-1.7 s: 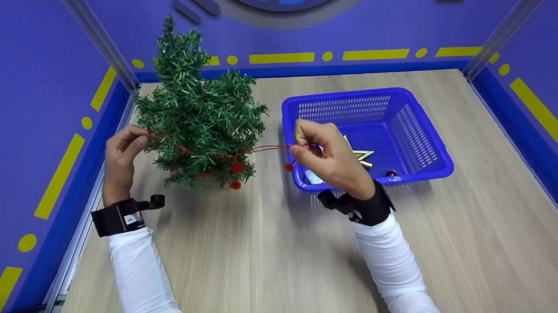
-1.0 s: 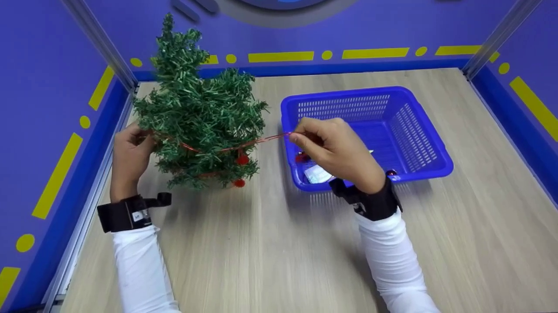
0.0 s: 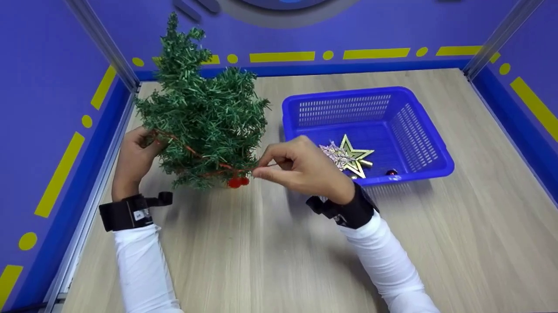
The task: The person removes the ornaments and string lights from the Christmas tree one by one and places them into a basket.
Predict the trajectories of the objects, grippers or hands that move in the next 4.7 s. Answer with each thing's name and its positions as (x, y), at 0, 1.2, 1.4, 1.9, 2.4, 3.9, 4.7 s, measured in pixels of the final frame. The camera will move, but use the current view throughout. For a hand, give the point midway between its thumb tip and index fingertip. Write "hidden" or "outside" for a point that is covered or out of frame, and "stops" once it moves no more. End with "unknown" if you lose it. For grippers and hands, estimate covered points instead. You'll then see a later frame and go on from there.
small green Christmas tree: (201, 117) (198, 117) (198, 116) (195, 116) (191, 116) stops
red string lights: (228, 167) (231, 160) (231, 158) (226, 155) (223, 149) (228, 146) (221, 171)
left hand: (172, 143) (163, 137) (162, 137) (162, 144) (160, 149) (147, 146) (160, 138)
right hand: (261, 174) (273, 169) (276, 168) (258, 171) (261, 154) (272, 156) (268, 178)

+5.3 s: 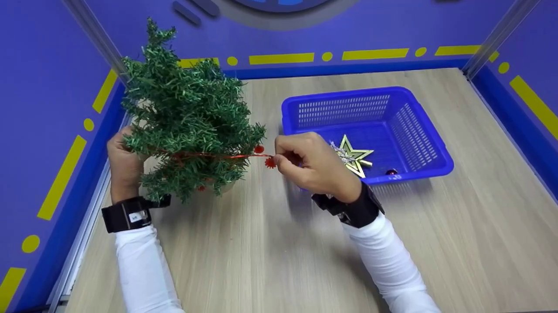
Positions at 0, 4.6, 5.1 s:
red string lights: (227, 156) (227, 196) (247, 165)
right hand: (287, 165) (271, 191) (298, 176)

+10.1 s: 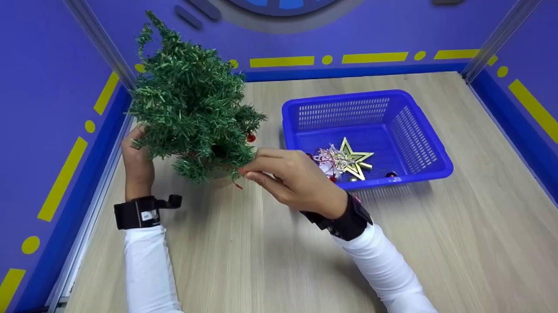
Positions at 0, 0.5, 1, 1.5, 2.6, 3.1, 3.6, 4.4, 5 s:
red string lights: (228, 166) (227, 168) (219, 192) (221, 187) (247, 154) (249, 154) (247, 154) (260, 154) (260, 163)
left hand: (158, 146) (158, 127) (167, 120) (160, 124) (160, 126) unknown
right hand: (248, 180) (252, 181) (243, 210) (247, 198) (282, 160) (281, 159) (285, 157) (309, 155) (310, 175)

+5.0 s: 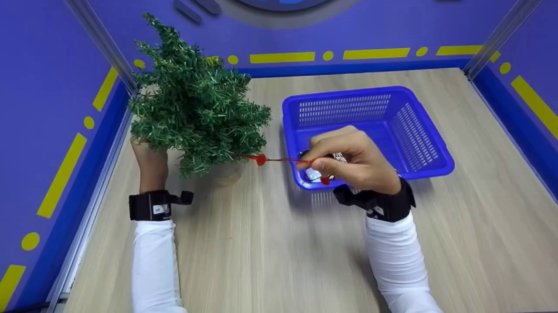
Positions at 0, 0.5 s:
red string lights: (260, 159) (260, 177)

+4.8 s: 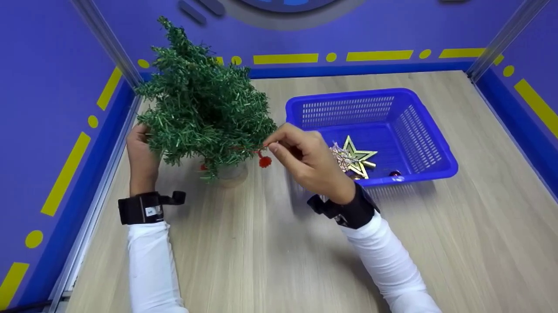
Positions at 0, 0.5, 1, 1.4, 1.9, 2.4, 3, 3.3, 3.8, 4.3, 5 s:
red string lights: (259, 153) (258, 179) (255, 198) (264, 162) (263, 163) (262, 157) (263, 161) (261, 156) (266, 144) (262, 152) (265, 149)
left hand: (161, 138) (165, 135) (165, 135) (163, 137) (157, 136) (160, 134) (159, 134) (160, 135) (163, 137) (163, 135) (175, 119)
right hand: (272, 149) (282, 183) (279, 202) (304, 164) (300, 157) (302, 148) (280, 155) (278, 161) (280, 144) (278, 155) (285, 151)

